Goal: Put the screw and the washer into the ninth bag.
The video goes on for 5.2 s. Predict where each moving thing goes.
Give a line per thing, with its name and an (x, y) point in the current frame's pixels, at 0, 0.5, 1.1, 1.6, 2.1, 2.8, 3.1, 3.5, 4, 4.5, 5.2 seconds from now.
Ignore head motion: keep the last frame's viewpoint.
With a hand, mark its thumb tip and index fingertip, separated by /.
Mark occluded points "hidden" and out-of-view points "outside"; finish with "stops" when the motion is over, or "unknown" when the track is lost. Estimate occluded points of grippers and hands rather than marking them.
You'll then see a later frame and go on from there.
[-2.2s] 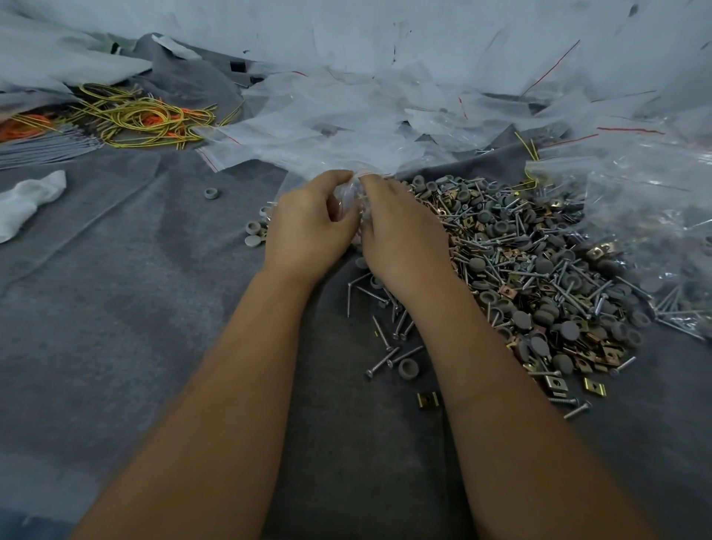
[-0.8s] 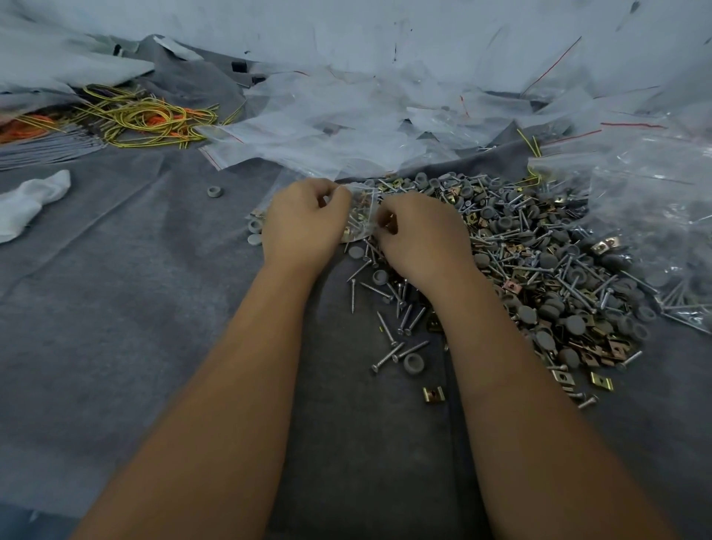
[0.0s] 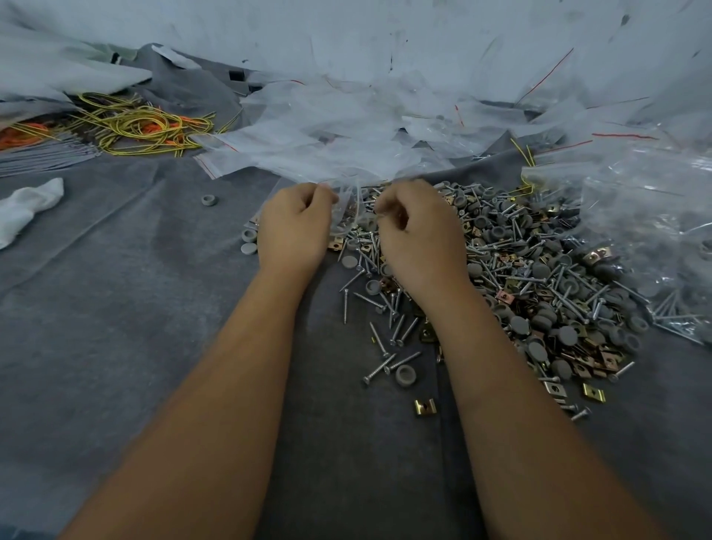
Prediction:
small clear zip bag with red strip: (347, 207) (355, 208) (355, 213) (344, 195) (353, 202) (363, 214) (360, 214) (346, 196) (345, 193) (348, 196) (360, 212)
gray plastic cap washer: (349, 262) (351, 248) (362, 206) hidden hidden hidden hidden hidden hidden hidden hidden
left hand: (320, 183)/(339, 203) (329, 184)/(329, 209) (350, 187)/(365, 199) (315, 171)/(335, 174) (330, 182)/(341, 199) (353, 192)/(361, 204) (348, 189)/(359, 199) (316, 173)/(329, 173) (314, 174)/(327, 175) (317, 175)/(332, 175) (348, 189)/(353, 207)
right hand: (387, 210)/(374, 208) (349, 248)/(345, 245) (364, 215)/(363, 199) (417, 202)/(401, 180) (377, 233)/(365, 214) (374, 206)/(373, 198) (367, 213)/(367, 195) (404, 207)/(383, 196) (355, 244)/(345, 237) (362, 243)/(352, 238) (371, 213)/(372, 206)

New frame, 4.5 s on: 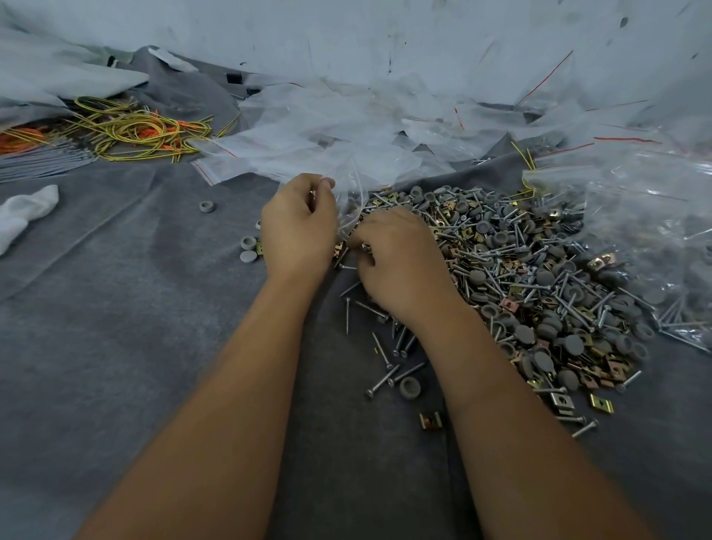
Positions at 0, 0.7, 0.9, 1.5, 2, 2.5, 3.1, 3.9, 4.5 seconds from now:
small clear zip bag with red strip: (349, 203) (361, 219) (360, 218) (367, 216) (367, 215) (365, 221) (357, 210) (360, 209) (371, 227)
gray plastic cap washer: hidden hidden hidden hidden (406, 244) (369, 222) hidden hidden hidden
left hand: (318, 181)/(332, 181) (349, 195)/(354, 214) (345, 193)/(353, 203) (344, 193)/(351, 203) (346, 194)/(350, 208) (354, 197)/(362, 211) (335, 191)/(345, 206) (339, 191)/(346, 210) (362, 207)/(369, 223)
right hand: (363, 250)/(353, 245) (372, 221)/(373, 213) (373, 219)/(370, 209) (466, 242)/(475, 251) (406, 238)/(407, 236) (370, 227)/(369, 206) (412, 240)/(385, 243) (390, 247)/(374, 241) (381, 213)/(380, 208)

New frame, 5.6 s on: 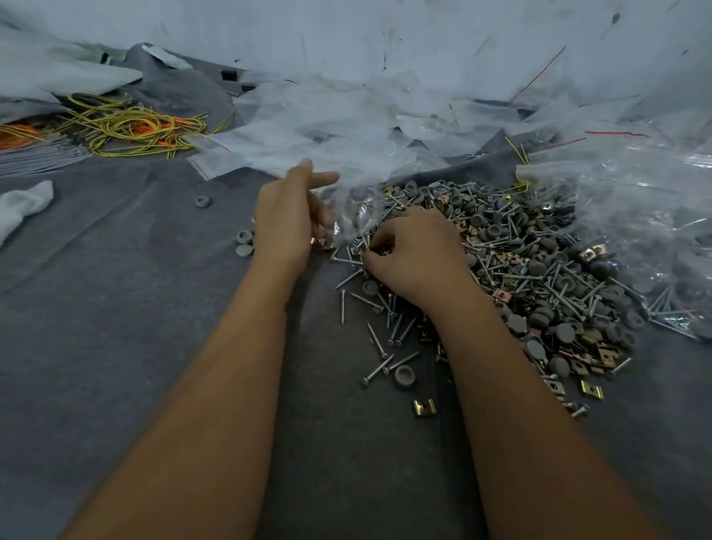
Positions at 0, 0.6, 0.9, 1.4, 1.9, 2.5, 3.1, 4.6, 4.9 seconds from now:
small clear zip bag with red strip: (352, 212) (361, 212) (357, 209) (362, 218) (342, 200) (345, 199) (346, 198) (334, 193) (336, 193)
left hand: (301, 161)/(338, 175) (367, 201)/(359, 190) (339, 192)/(343, 200) (349, 197)/(354, 214) (316, 187)/(322, 210) (322, 186)/(330, 206) (322, 184)/(335, 200) (306, 175)/(314, 192) (308, 178)/(315, 194)
right hand: (360, 248)/(367, 245) (371, 246)/(375, 246) (389, 222)/(389, 225) (374, 217)/(372, 207) (392, 227)/(381, 229) (367, 245)/(367, 230) (387, 224)/(380, 223) (362, 255)/(371, 234) (367, 251)/(365, 247)

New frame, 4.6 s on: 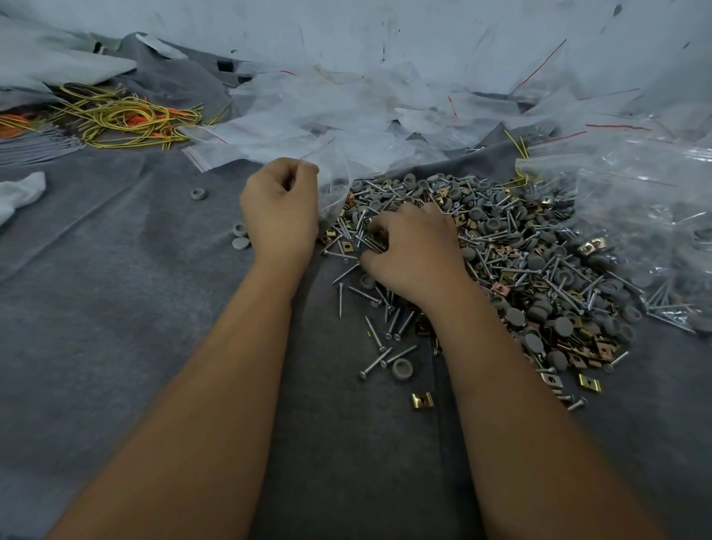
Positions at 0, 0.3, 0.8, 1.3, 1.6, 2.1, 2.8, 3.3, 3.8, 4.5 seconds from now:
small clear zip bag with red strip: (332, 185) (334, 186) (336, 185) (360, 206) (355, 207) (306, 164) (353, 199) (357, 207) (345, 200) (332, 189)
silver screw: hidden (363, 247) (372, 215) hidden hidden hidden hidden hidden hidden hidden
left hand: (303, 167)/(312, 184) (305, 170)/(313, 186) (309, 168)/(324, 176) (344, 186)/(352, 199) (337, 183)/(347, 196) (272, 144)/(287, 142) (330, 178)/(340, 172) (343, 185)/(358, 182) (314, 176)/(333, 172) (297, 172)/(315, 166)
right hand: (360, 249)/(369, 228) (365, 244)/(363, 240) (381, 206)/(370, 201) (391, 192)/(385, 183) (379, 202)/(368, 179) (360, 243)/(364, 239) (383, 211)/(380, 212) (376, 201)/(369, 187) (391, 207)/(373, 199) (364, 235)/(363, 234)

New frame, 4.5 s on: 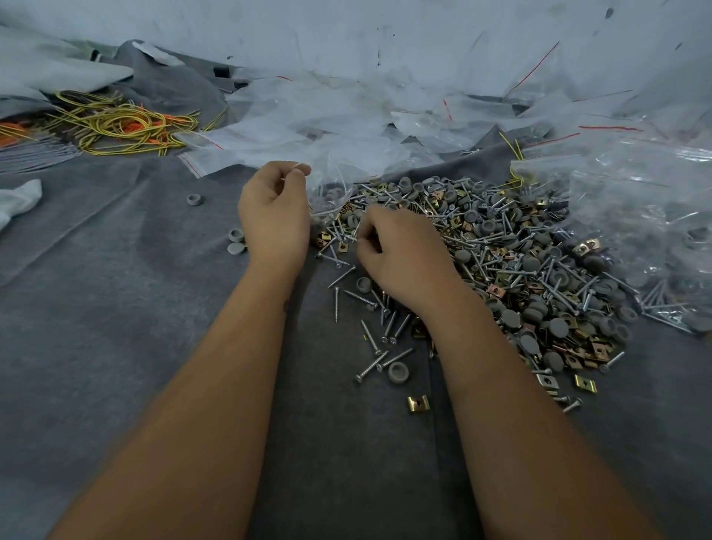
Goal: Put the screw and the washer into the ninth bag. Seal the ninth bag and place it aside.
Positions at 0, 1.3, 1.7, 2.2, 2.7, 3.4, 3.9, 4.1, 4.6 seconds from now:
small clear zip bag with red strip: (327, 194) (341, 201) (342, 201) (352, 207) (342, 204) (346, 206) (343, 224) (373, 200) (411, 177)
silver screw: hidden (367, 256) (363, 232) hidden hidden hidden hidden hidden hidden
left hand: (291, 177)/(310, 171) (307, 183)/(327, 181) (310, 182)/(329, 180) (331, 184)/(345, 192) (313, 181)/(330, 184) (323, 180)/(337, 188) (345, 187)/(358, 200) (326, 163)/(350, 178) (362, 105)/(373, 105)
right hand: (359, 238)/(358, 238) (354, 255)/(358, 251) (372, 234)/(365, 231) (371, 206)/(372, 164) (370, 255)/(362, 254) (370, 206)/(362, 185) (360, 217)/(356, 195) (405, 184)/(404, 178) (453, 126)/(453, 113)

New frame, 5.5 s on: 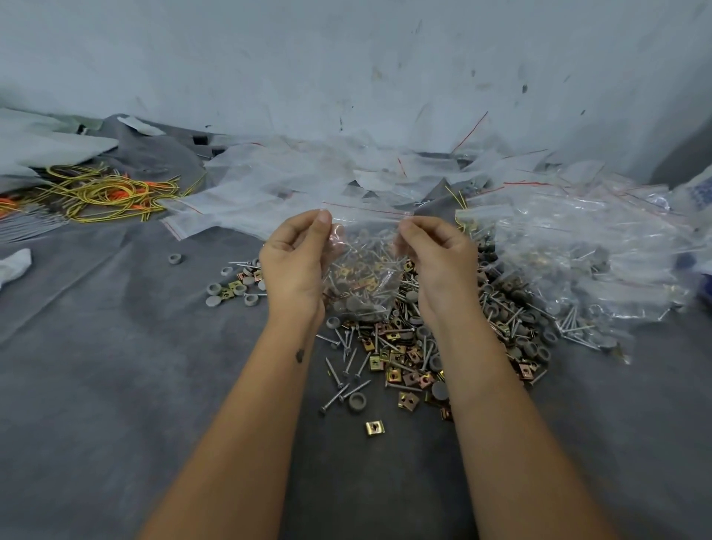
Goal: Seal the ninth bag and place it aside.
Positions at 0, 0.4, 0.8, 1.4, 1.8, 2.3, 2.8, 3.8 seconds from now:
small clear zip bag with red strip: (363, 263) (361, 267) (363, 267) (359, 269) (362, 273) (363, 273) (355, 274) (554, 237)
left hand: (326, 217)/(325, 216) (323, 220)/(323, 218) (327, 224)/(326, 222) (330, 226)/(330, 224) (347, 231)/(349, 235) (350, 235)/(351, 231) (330, 226)/(327, 227) (532, 276)/(515, 246)
right hand: (399, 226)/(398, 224) (391, 229)/(393, 227) (387, 227)/(388, 223) (369, 231)/(373, 224) (361, 234)/(368, 226) (362, 232)/(367, 229) (355, 241)/(356, 235) (557, 238)/(626, 217)

